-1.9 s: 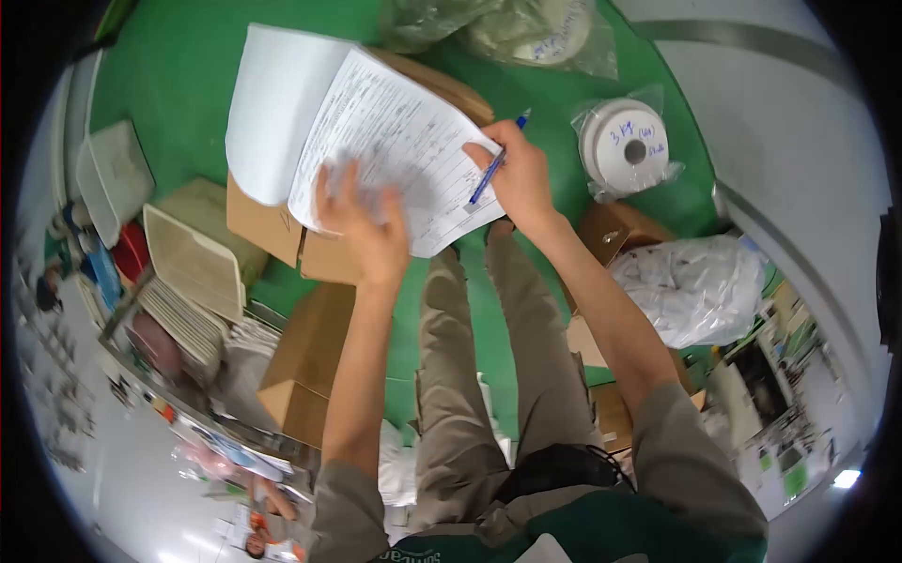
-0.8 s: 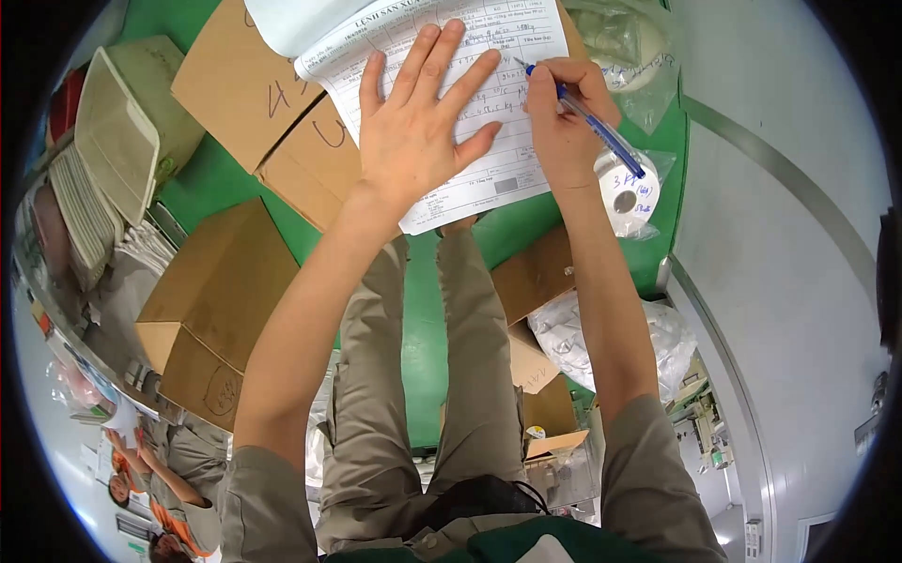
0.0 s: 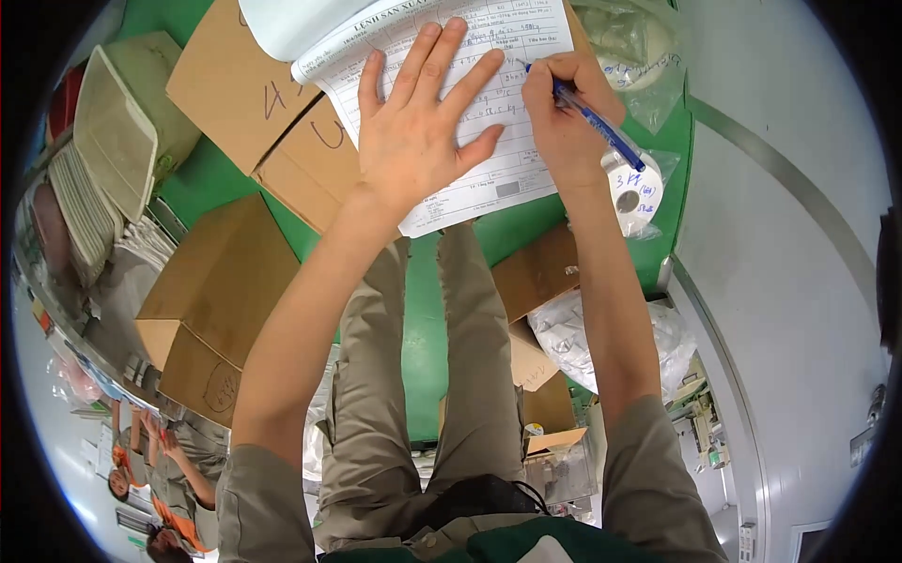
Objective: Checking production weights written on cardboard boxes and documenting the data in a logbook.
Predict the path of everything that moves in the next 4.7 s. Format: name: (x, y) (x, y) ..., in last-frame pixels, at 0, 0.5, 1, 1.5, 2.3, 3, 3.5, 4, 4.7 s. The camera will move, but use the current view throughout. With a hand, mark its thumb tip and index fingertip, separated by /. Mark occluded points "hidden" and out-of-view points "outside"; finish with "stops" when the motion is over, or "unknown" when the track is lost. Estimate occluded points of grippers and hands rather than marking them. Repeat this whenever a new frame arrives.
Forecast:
blue ballpoint pen: (585, 114) (586, 115) (590, 118) (597, 128) (575, 127) (579, 126) (576, 132) (586, 129) (591, 129)
left hand: (495, 126)/(502, 59) (494, 128)/(503, 59) (496, 126)/(503, 59) (495, 128)/(503, 61) (498, 128)/(512, 57) (509, 110)/(516, 53) (502, 128)/(513, 60) (500, 94)/(502, 53) (500, 128)/(511, 59)
right hand: (530, 67)/(546, 73) (531, 67)/(548, 76) (533, 68)/(550, 77) (536, 77)/(552, 85) (519, 78)/(539, 91) (530, 79)/(549, 90) (522, 79)/(542, 91) (531, 77)/(549, 88) (542, 74)/(550, 81)

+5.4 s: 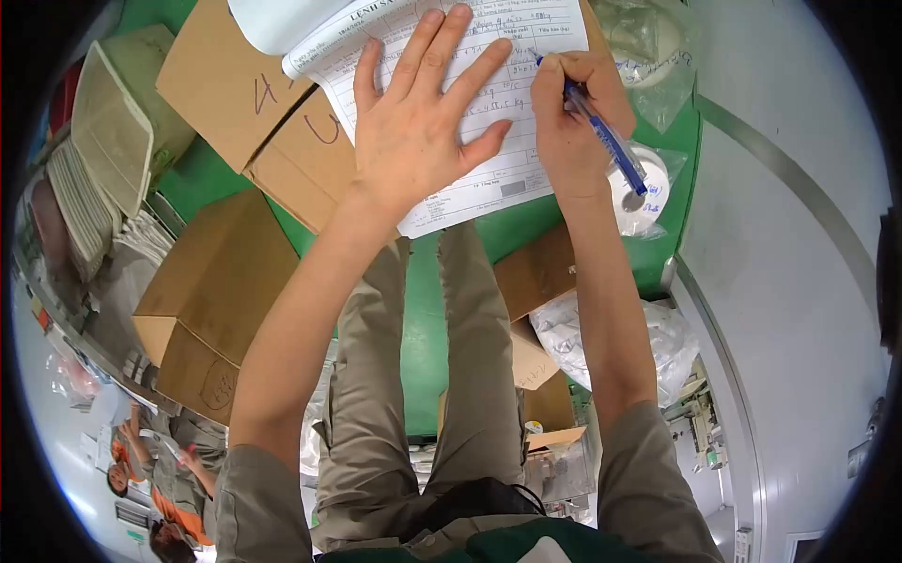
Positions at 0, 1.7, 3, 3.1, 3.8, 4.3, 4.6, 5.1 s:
white paper logbook: (434, 87) (463, 54) outside outside (268, 5) (353, 31) (440, 53) (455, 79)
blue ballpoint pen: (593, 122) (614, 243) (636, 99) (613, 53) (615, 137) (608, 186) (609, 198) (612, 197)
left hand: (515, 103)/(523, 50) (472, 194)/(509, 135) unknown
right hand: (548, 70)/(566, 77) (582, 199)/(576, 185) (607, 70)/(641, 56) (580, 28)/outside (602, 109)/(606, 106) (595, 162)/(596, 155) (597, 174)/(597, 167) (616, 171)/(625, 151)

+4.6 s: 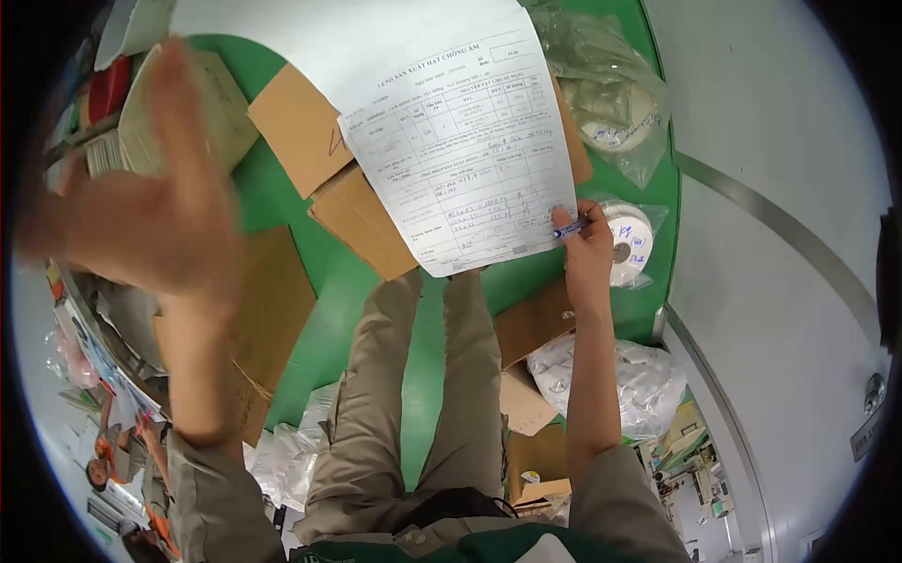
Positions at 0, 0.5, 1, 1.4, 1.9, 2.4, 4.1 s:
white paper logbook: (444, 120) (454, 140) (464, 155) (448, 155) (447, 149) hidden (446, 152)
blue ballpoint pen: (571, 228) (574, 227) (607, 203) (565, 160) (563, 174) (553, 164) (559, 168)
left hand: (260, 34)/(172, 71) (485, 180)/(483, 105) (487, 128)/(484, 100) (502, 188)/(496, 138) (491, 130)/(495, 106) unknown
right hand: (559, 209)/(562, 205) (574, 206)/(584, 191) (571, 151)/(575, 141) (517, 134)/(524, 131) (514, 142)/(524, 142) (506, 135)/(519, 135) (517, 131)/(525, 136)

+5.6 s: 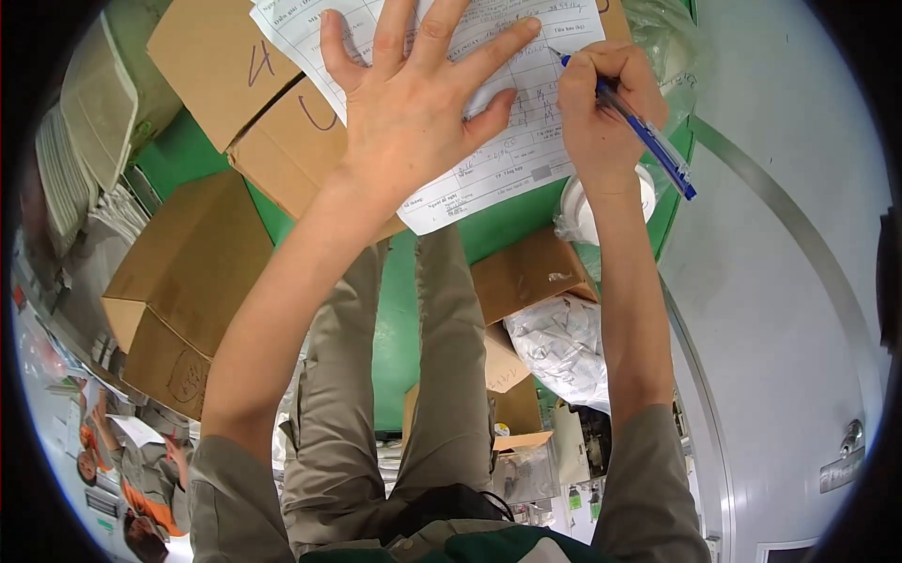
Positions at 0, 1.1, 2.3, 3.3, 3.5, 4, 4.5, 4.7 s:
white paper logbook: hidden (449, 77) outside hidden hidden hidden hidden hidden
blue ballpoint pen: (626, 120) (601, 137) (569, 89) outside hidden hidden hidden hidden
right hand: (562, 59)/(583, 64) (536, 76)/(557, 81) (560, 36)/(595, 20) outside unknown

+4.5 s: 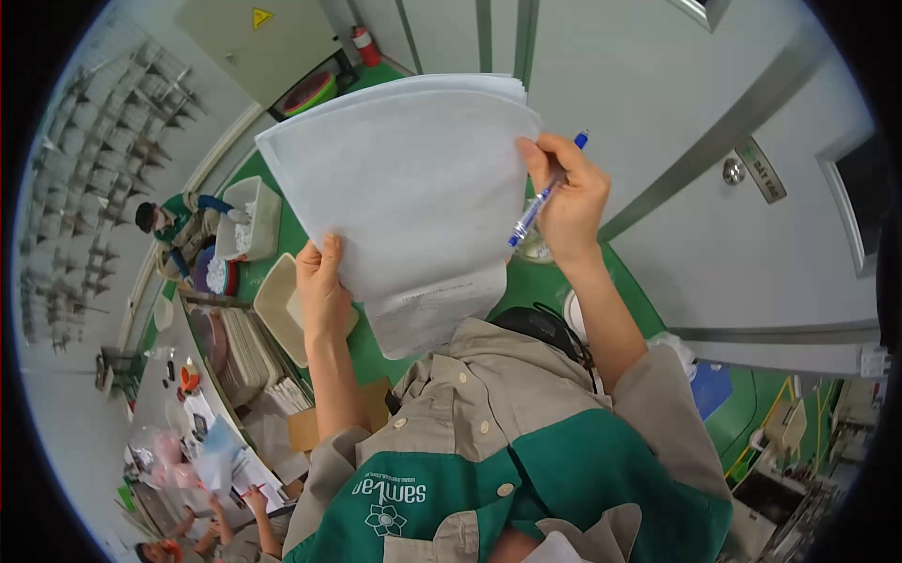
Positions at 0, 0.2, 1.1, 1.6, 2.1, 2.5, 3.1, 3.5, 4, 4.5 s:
white paper logbook: (409, 204) (413, 205) (410, 217) (418, 222) (413, 214) (368, 233) (347, 223) (380, 210) (354, 241) (354, 234)
blue ballpoint pen: (547, 190) (562, 207) (600, 241) (559, 194) (565, 211) (570, 279) (552, 278) (551, 132) (555, 283) (556, 300)
left hand: (329, 235)/(344, 226) (316, 236)/(344, 225) (318, 244)/(342, 223) (367, 241)/(367, 235) (338, 239)/(341, 228) (233, 208)/(247, 199) (206, 196)/(218, 177) (263, 186)/(272, 174) (213, 190)/(230, 182) (209, 175)/(223, 171)
right hand: (522, 148)/(532, 143) (545, 159)/(549, 140) (547, 203)/(547, 190) (515, 173)/(528, 166) (535, 180)/(534, 158) (537, 267)/(530, 255) (536, 264)/(515, 259) (491, 109)/(497, 97) (521, 281)/(511, 281) (521, 308)/(515, 295)

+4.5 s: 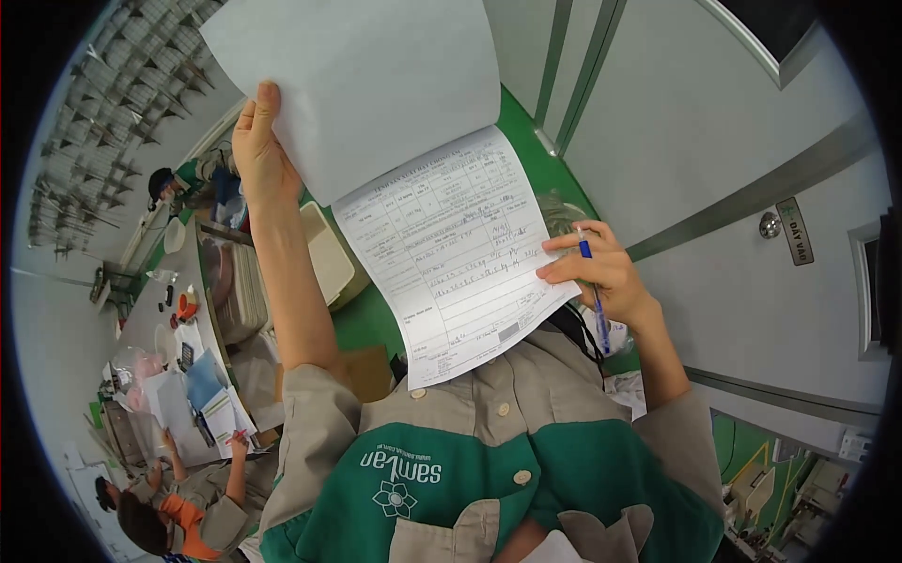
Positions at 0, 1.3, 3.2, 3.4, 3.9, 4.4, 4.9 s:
white paper logbook: (411, 176) (421, 182) (461, 162) (448, 163) (442, 183) (453, 172) (448, 177)
blue ballpoint pen: (595, 291) (605, 269) (618, 153) (621, 160) (625, 236) (603, 87) (589, 88)
left hand: (267, 85)/(282, 86) (297, 100)/(293, 74) (314, 102)/(348, 90) (304, 105)/(336, 89) (290, 101)/(319, 81) (303, 94)/(330, 73) (284, 96)/(315, 74)
right hand: (559, 292)/(555, 278) (568, 269)/(571, 263) (602, 99)/(613, 90) (595, 111)/(609, 98) (572, 231)/(574, 220) (564, 51)/(577, 36) (540, 63)/(549, 38)

